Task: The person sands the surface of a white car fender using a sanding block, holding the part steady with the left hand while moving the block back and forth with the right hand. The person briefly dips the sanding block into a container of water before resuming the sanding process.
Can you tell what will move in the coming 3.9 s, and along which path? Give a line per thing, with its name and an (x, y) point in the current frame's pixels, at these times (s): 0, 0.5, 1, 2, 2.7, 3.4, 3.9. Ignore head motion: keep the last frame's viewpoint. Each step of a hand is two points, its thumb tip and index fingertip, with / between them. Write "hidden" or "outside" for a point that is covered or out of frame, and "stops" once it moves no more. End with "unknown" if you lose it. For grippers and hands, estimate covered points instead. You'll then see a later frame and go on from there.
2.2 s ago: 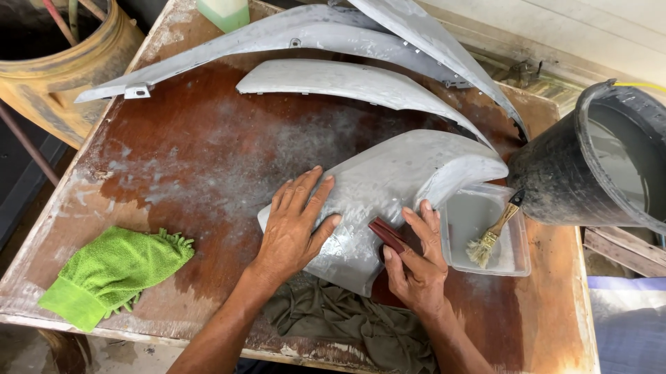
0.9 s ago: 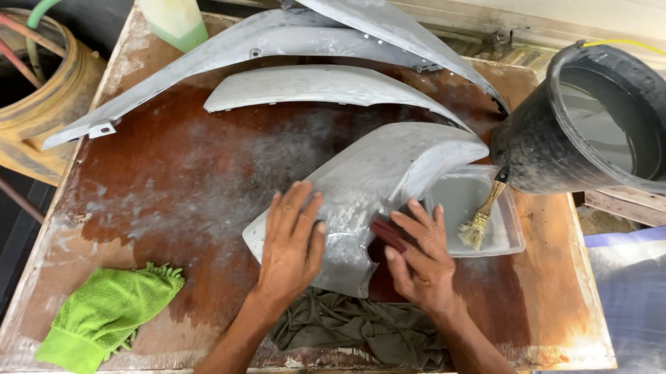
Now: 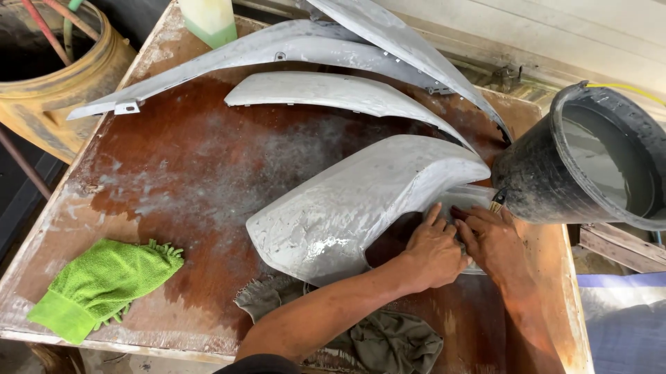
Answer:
dark red sanding block: (459, 214) (385, 202) (322, 204) (312, 184) (316, 179) (294, 196) (301, 203)
left hand: (469, 258)/(443, 253) (340, 222)/(347, 202) (277, 185)/(274, 214) (264, 182)/(265, 217) stops
right hand: (457, 223)/(466, 234) (381, 211)/(380, 213) (318, 219)/(322, 218) (313, 195)/(318, 200) (316, 189)/(320, 197) (292, 207)/(298, 208) (296, 212)/(315, 215)

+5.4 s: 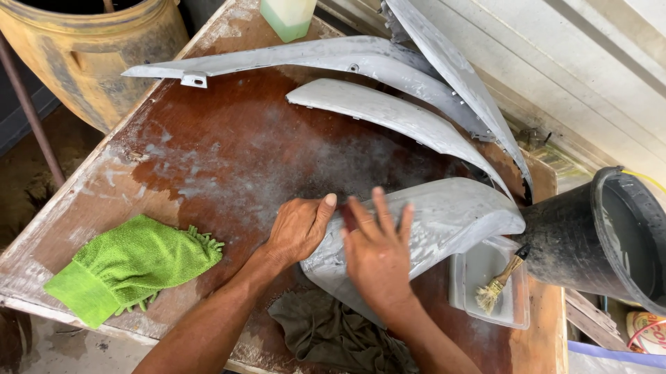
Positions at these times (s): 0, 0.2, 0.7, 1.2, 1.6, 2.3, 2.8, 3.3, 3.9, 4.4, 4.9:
dark red sanding block: (350, 218) (367, 210) (377, 208) (384, 206) (385, 207) (353, 222) (356, 223) (369, 223) (414, 209) (401, 218) (374, 231)
left hand: (329, 197)/(315, 229) (329, 197)/(315, 229) (329, 197)/(314, 230) (330, 195)/(315, 229) (329, 197)/(316, 229) (331, 197)/(314, 232) (331, 198)/(317, 230) (329, 197)/(325, 225) (330, 196)/(316, 228) (331, 197)/(324, 224) (330, 197)/(326, 222)
right hand: (342, 230)/(348, 230) (359, 220)/(365, 223) (369, 219)/(375, 216) (378, 215)/(384, 222) (378, 215)/(382, 225) (347, 235)/(352, 222) (350, 237)/(358, 245) (362, 235)/(369, 248) (406, 218)/(408, 223) (393, 227)/(397, 224) (363, 245)/(370, 235)

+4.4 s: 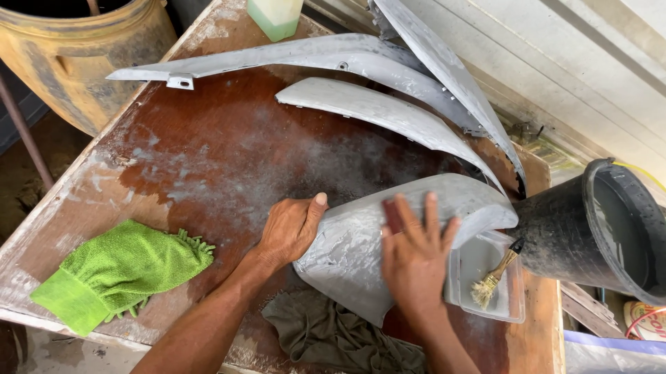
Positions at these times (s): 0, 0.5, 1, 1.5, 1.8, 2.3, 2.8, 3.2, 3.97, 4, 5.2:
dark red sanding block: (393, 216) (366, 230) (342, 248) (331, 255) (343, 251) (340, 266) (342, 268) (344, 254) (364, 229) (368, 228) (370, 248)
left hand: (322, 197)/(317, 224) (321, 197)/(319, 222) (322, 197)/(318, 223) (320, 196)/(319, 221) (321, 197)/(311, 230) (321, 198)/(309, 231) (321, 197)/(315, 226) (320, 197)/(316, 226) (322, 198)/(315, 228) (321, 198)/(316, 226) (321, 199)/(306, 234)
right hand: (385, 225)/(389, 222) (356, 244)/(363, 234) (341, 267)/(341, 260) (327, 272)/(329, 263) (341, 263)/(340, 248) (338, 283)/(337, 261) (341, 286)/(340, 267) (340, 268)/(342, 249) (359, 245)/(362, 240) (362, 242)/(365, 240) (366, 265)/(369, 249)

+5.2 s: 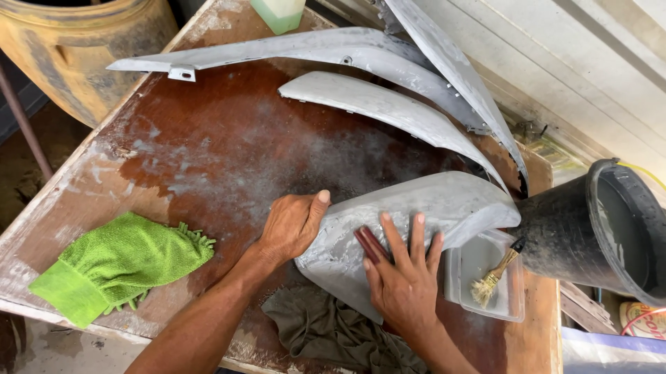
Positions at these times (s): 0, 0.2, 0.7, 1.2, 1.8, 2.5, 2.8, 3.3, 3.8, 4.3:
dark red sanding block: (371, 245) (372, 253) (378, 244) (383, 227) (376, 224) (371, 225) (367, 237) (374, 226) (386, 228) (398, 231)
right hand: (368, 262)/(371, 246) (369, 269)/(371, 254) (375, 258)/(379, 247) (379, 238)/(382, 231) (371, 235)/(374, 236) (368, 237)/(368, 221) (363, 254)/(364, 237) (372, 240)/(373, 232) (383, 239)/(383, 235) (395, 240)/(393, 237)

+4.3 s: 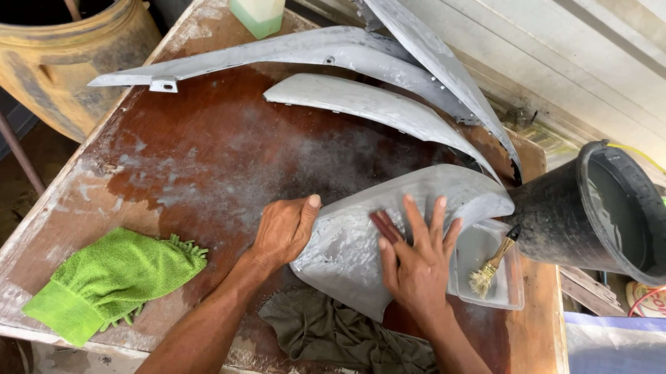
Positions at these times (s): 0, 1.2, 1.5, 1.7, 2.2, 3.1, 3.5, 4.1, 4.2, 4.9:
dark red sanding block: (387, 228) (407, 245) (417, 241) (411, 253) (411, 254) (398, 245) (394, 236) (382, 241) (384, 226) (376, 240)
left hand: (315, 199)/(299, 233) (314, 199)/(311, 220) (315, 200)/(302, 231) (316, 200)/(306, 230) (316, 200)/(298, 232) (318, 202)/(302, 232) (317, 201)/(303, 230) (318, 202)/(305, 231) stops
right hand: (384, 236)/(383, 234) (400, 255)/(395, 247) (415, 247)/(406, 236) (407, 262)/(399, 250) (405, 264)/(397, 264) (390, 258)/(389, 251) (389, 246)/(387, 242) (382, 253)/(379, 240) (382, 239)/(382, 234) (372, 252)/(368, 247)

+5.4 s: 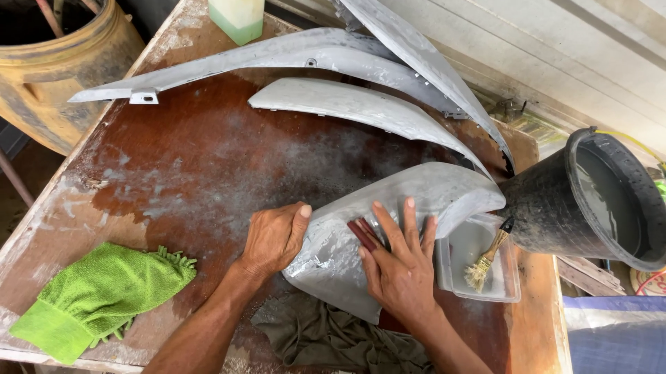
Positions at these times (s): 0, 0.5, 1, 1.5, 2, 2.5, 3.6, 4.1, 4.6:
dark red sanding block: (365, 235) (361, 229) (363, 218) (360, 212) (362, 216) (364, 224) (369, 241) (367, 253) (370, 258)
right hand: (364, 245)/(357, 230) (360, 244)/(361, 240) (360, 232)/(361, 220) (357, 222)/(361, 226) (359, 231)/(362, 225) (360, 240)/(364, 239) (367, 256)/(372, 250) (364, 269)/(369, 267) (369, 273)/(371, 270)

